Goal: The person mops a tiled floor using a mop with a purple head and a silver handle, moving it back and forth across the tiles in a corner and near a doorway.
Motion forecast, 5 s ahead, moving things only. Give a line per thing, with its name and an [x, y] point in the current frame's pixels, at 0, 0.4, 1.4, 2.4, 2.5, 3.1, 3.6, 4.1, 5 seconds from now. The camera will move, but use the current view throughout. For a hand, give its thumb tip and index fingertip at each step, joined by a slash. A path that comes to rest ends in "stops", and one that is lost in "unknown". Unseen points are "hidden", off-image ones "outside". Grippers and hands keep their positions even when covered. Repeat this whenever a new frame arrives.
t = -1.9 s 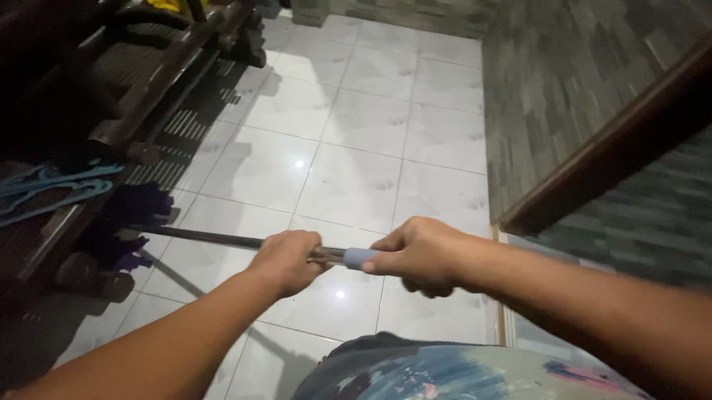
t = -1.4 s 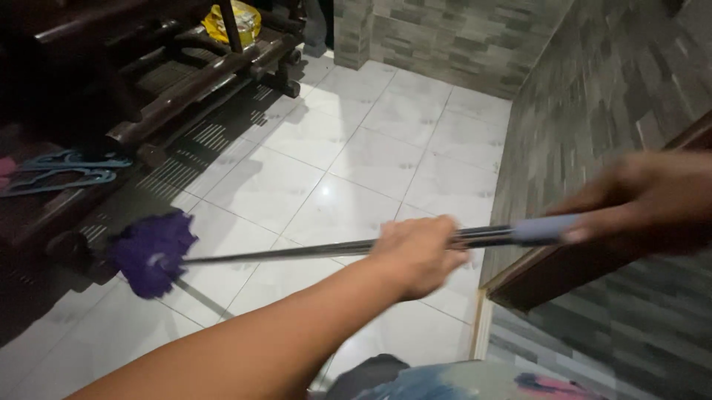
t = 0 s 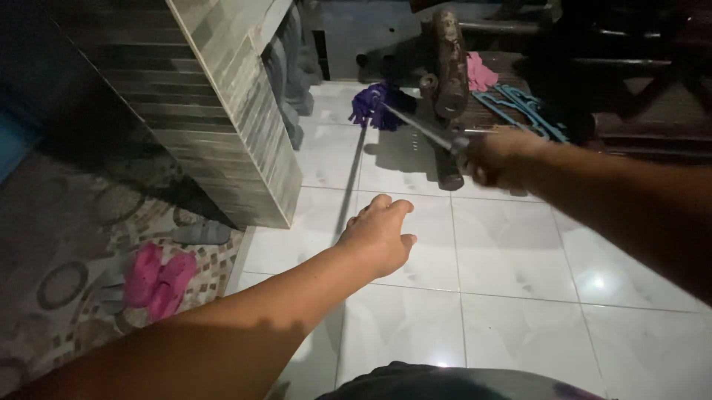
mop with purple head and silver handle: [414, 124] [428, 176] [357, 168] [346, 140] [352, 150] [393, 247] [313, 158] [316, 153] [598, 323]
left hand: [410, 241]/[407, 209] [501, 276]/[514, 236] [467, 254]/[467, 217] [419, 216]/[435, 186] [446, 231]/[466, 211] [528, 382]/[549, 363] [364, 221]/[365, 214] [361, 210]/[363, 207] outside
right hand: [465, 150]/[462, 154] [539, 285]/[530, 270] [485, 240]/[491, 235] [416, 199]/[421, 214] [454, 230]/[453, 225] outside [403, 225]/[399, 243] [397, 225]/[399, 242] outside

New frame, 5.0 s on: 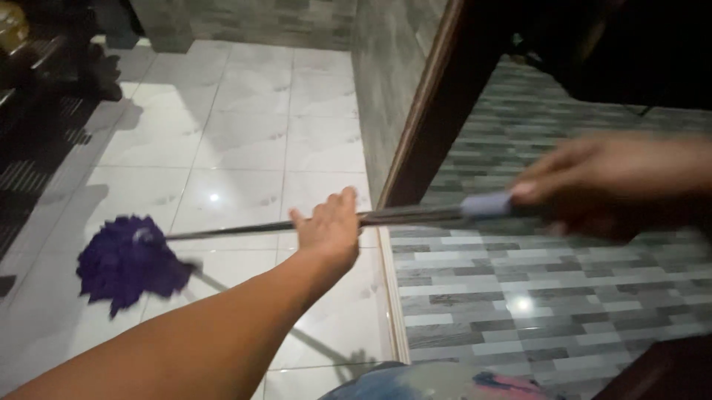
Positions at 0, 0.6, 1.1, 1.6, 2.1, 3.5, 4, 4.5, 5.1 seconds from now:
mop with purple head and silver handle: [261, 229] [55, 148] [73, 124] [226, 173] [130, 130] [196, 71] [117, 44] [84, 36] [198, 60]
left hand: [341, 232]/[348, 198] [165, 197]/[156, 161] [179, 167]/[159, 136] [349, 217]/[341, 178] [225, 173]/[207, 140] [283, 64]/[289, 59] [202, 82]/[201, 75] [153, 76]/[156, 67] [290, 88]/[294, 85]
right hand: [532, 192]/[542, 195] [159, 161]/[162, 179] [159, 139]/[167, 151] [403, 200]/[417, 223] [237, 150]/[240, 163] [345, 56]/[351, 71] [202, 58]/[205, 66] [151, 55]/[151, 66] [325, 58]/[323, 76]

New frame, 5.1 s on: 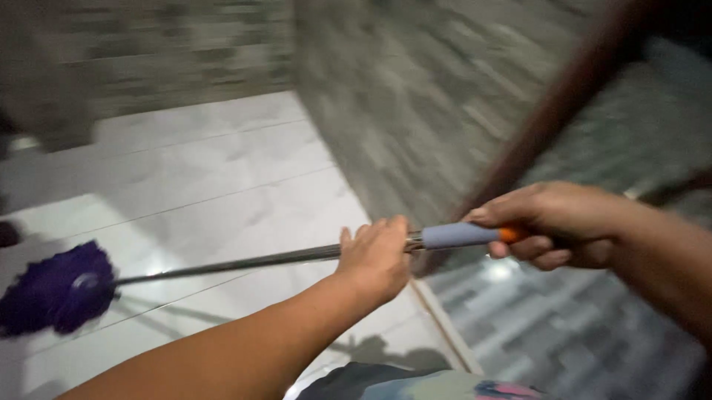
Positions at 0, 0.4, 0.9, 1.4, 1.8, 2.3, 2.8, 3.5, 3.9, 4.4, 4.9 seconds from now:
mop with purple head and silver handle: [239, 264] [344, 295] [180, 304] [133, 363] outside outside outside outside outside outside outside
left hand: [402, 249]/[401, 238] [575, 319]/[546, 301] [330, 330]/[315, 312] [304, 397]/[288, 379] outside outside [226, 394]/[219, 377] outside outside outside outside
right hand: [479, 208]/[474, 231] [661, 264]/[662, 296] [352, 312]/[364, 335] outside outside outside outside outside outside outside outside

